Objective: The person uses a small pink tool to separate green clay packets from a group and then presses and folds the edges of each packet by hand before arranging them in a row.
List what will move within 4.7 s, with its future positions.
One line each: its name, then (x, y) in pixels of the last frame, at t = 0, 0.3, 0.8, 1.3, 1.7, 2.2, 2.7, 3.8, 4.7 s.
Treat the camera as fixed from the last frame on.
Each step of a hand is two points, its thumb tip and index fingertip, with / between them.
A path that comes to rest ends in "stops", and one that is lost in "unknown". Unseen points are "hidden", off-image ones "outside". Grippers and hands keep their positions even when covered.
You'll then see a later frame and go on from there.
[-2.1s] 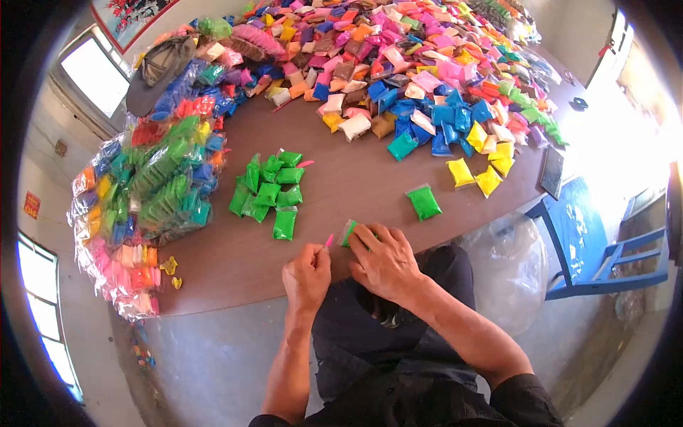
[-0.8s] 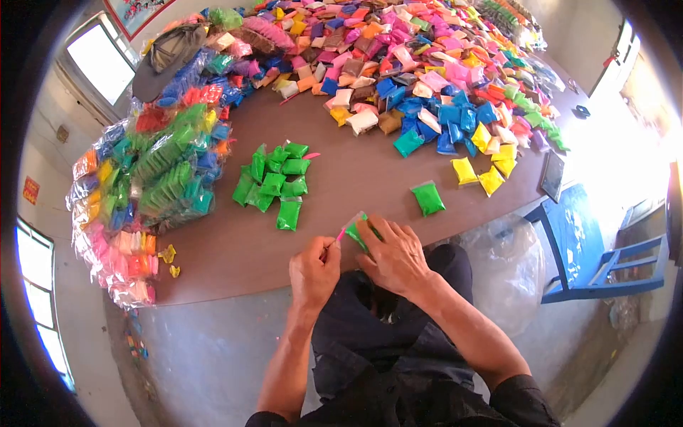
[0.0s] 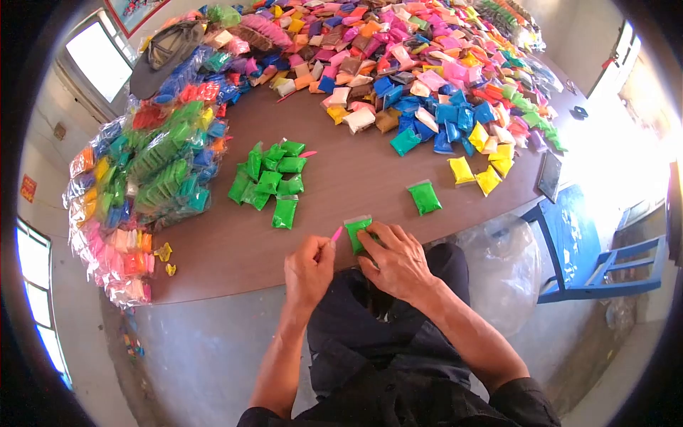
small pink plastic tool: (336, 235) (329, 241) (326, 237) (344, 251) (349, 254) (322, 246) (356, 229) (360, 222) (347, 216)
left hand: (331, 242)/(328, 244) (325, 249)/(323, 251) (327, 249)/(323, 252) (339, 260)/(337, 263) (339, 261)/(337, 265) (321, 257)/(318, 259) (349, 231)/(346, 230) (355, 223)/(350, 222) (341, 220)/(334, 223)
right hand: (365, 260)/(364, 236) (362, 262)/(363, 240) (361, 251)/(361, 237) (365, 250)/(363, 234) (366, 250)/(363, 233) (358, 255)/(362, 235) (363, 257)/(365, 242) (386, 253)/(370, 241) (382, 252)/(372, 241)

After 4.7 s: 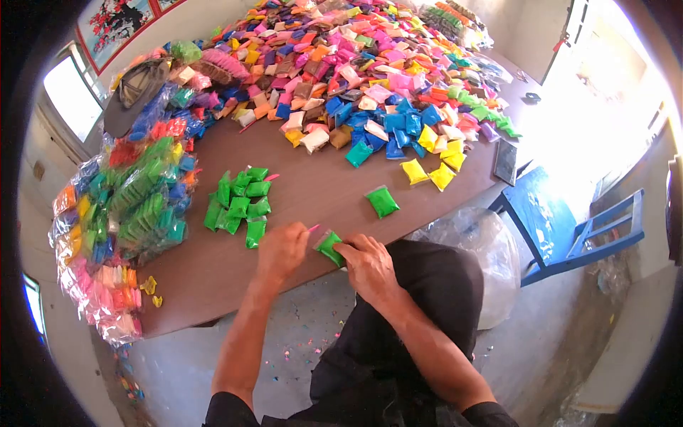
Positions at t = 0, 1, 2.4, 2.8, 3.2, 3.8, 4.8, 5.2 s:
small pink plastic tool: (313, 228) (292, 253) (283, 254) (235, 254) stops
green clay packet: (332, 248) (377, 197) (379, 203) stops
green clay packet: (255, 232) (255, 232) (255, 232) (255, 233) (282, 252) (293, 257) (291, 256) (285, 259)
left hand: (308, 233)/(302, 237) (288, 262)/(285, 260) (281, 263)/(277, 261) (232, 263)/(230, 263) stops
right hand: (349, 257)/(338, 247) (378, 219)/(371, 191) (375, 214)/(376, 186) (265, 252)/(255, 230) (279, 273)/(267, 246) (288, 286)/(278, 253) (289, 268)/(284, 238) (280, 255)/(281, 245)

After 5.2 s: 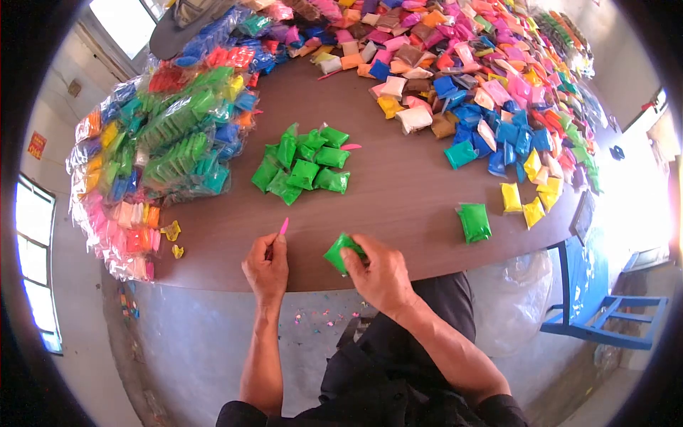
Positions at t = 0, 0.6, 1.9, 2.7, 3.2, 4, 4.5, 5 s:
small pink plastic tool: (284, 227) (285, 228) (288, 228) (362, 245) (369, 247) (364, 259) (382, 262) (379, 240)
green clay packet: (345, 253) (366, 248) (367, 249) (380, 257) (383, 258) stops
left hand: (280, 236)/(277, 237) (281, 238)/(279, 239) (284, 237)/(282, 238) (356, 251)/(354, 251) (360, 255)/(355, 257) (357, 269)/(352, 271) (370, 266)/(365, 268) (374, 249)/(368, 251)
right hand: (345, 254)/(348, 241) (368, 281)/(363, 252) (365, 280)/(364, 247) (383, 283)/(378, 260) (383, 281)/(380, 261) (383, 286)/(386, 262) (389, 288)/(392, 270) (391, 288)/(393, 271)

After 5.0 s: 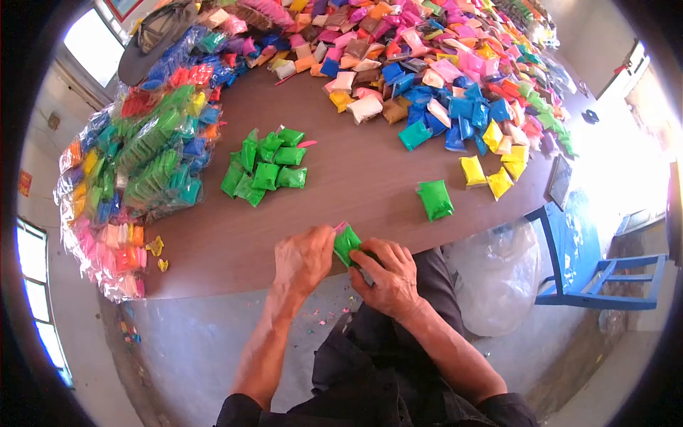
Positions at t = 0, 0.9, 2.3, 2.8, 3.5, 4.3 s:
small pink plastic tool: (339, 227) (342, 247) (309, 228) (305, 228) (282, 225) (285, 228)
green clay packet: (348, 244) (347, 244) (411, 205) (413, 205) (410, 210) (410, 210)
green clay packet: (291, 177) (291, 177) (291, 177) (291, 177) (323, 228) (325, 228)
left hand: (335, 237)/(330, 239) (329, 252)/(326, 254) (304, 238)/(302, 241) (301, 240)/(297, 240) (280, 237)/(279, 239) (281, 239)/(281, 239)
right hand: (356, 272)/(355, 255) (354, 269)/(354, 254) (385, 243)/(400, 210) (367, 238)/(373, 207) (327, 254)/(320, 230) (320, 278)/(320, 235)

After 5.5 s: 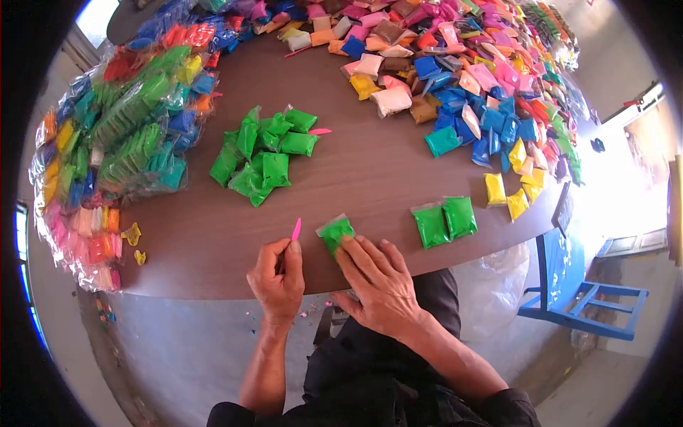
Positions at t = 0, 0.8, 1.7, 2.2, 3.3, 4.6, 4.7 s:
small pink plastic tool: (296, 231) (322, 228) (335, 221) (326, 248) (352, 262) (311, 243) (311, 244)
green clay packet: (338, 236) (340, 242) (342, 244) (345, 258) (372, 277) (431, 222) (431, 219)
left hand: (292, 244)/(289, 244) (316, 237)/(311, 238) (326, 229)/(320, 231) (316, 258)/(309, 261) (348, 271)/(339, 278) (306, 254)/(299, 261) (306, 255)/(301, 260)
right hand: (340, 295)/(341, 252) (343, 295)/(344, 256) (342, 295)/(343, 258) (349, 294)/(349, 267) (391, 282)/(390, 282) (434, 239)/(442, 239) (426, 243)/(432, 240)

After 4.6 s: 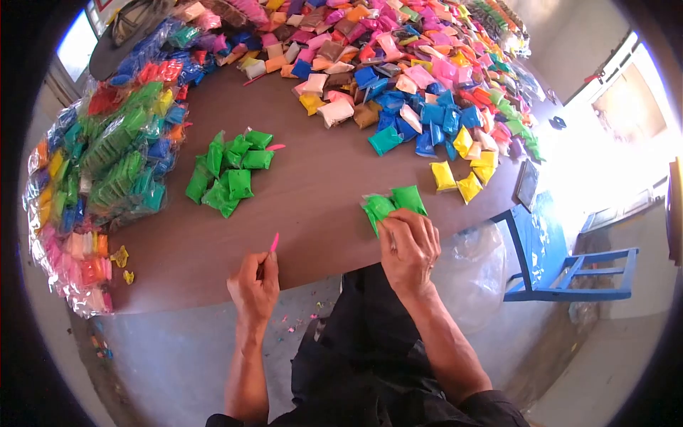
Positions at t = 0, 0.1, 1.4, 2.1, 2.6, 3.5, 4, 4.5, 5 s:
small pink plastic tool: (274, 243) (274, 244) (221, 243) (222, 241) (224, 242) (224, 242) (223, 241) (224, 241) (273, 251)
green clay packet: (239, 184) (239, 184) (239, 184) (284, 255) (284, 254) (282, 248) (281, 248) (289, 254) (288, 252)
left hand: (271, 253)/(266, 260) (271, 254)/(267, 260) (220, 251)/(218, 255) (222, 251)/(220, 256) (222, 252)/(220, 257) (223, 252)/(221, 258) (222, 251)/(219, 255) (223, 252)/(221, 257) (265, 260)/(261, 261)
right hand: (381, 225)/(387, 223) (376, 231)/(380, 227) (260, 215)/(254, 197) (291, 275)/(278, 253) (285, 296)/(278, 256) (274, 290)/(270, 251) (276, 285)/(267, 248) (291, 298)/(283, 253) (292, 291)/(283, 252)

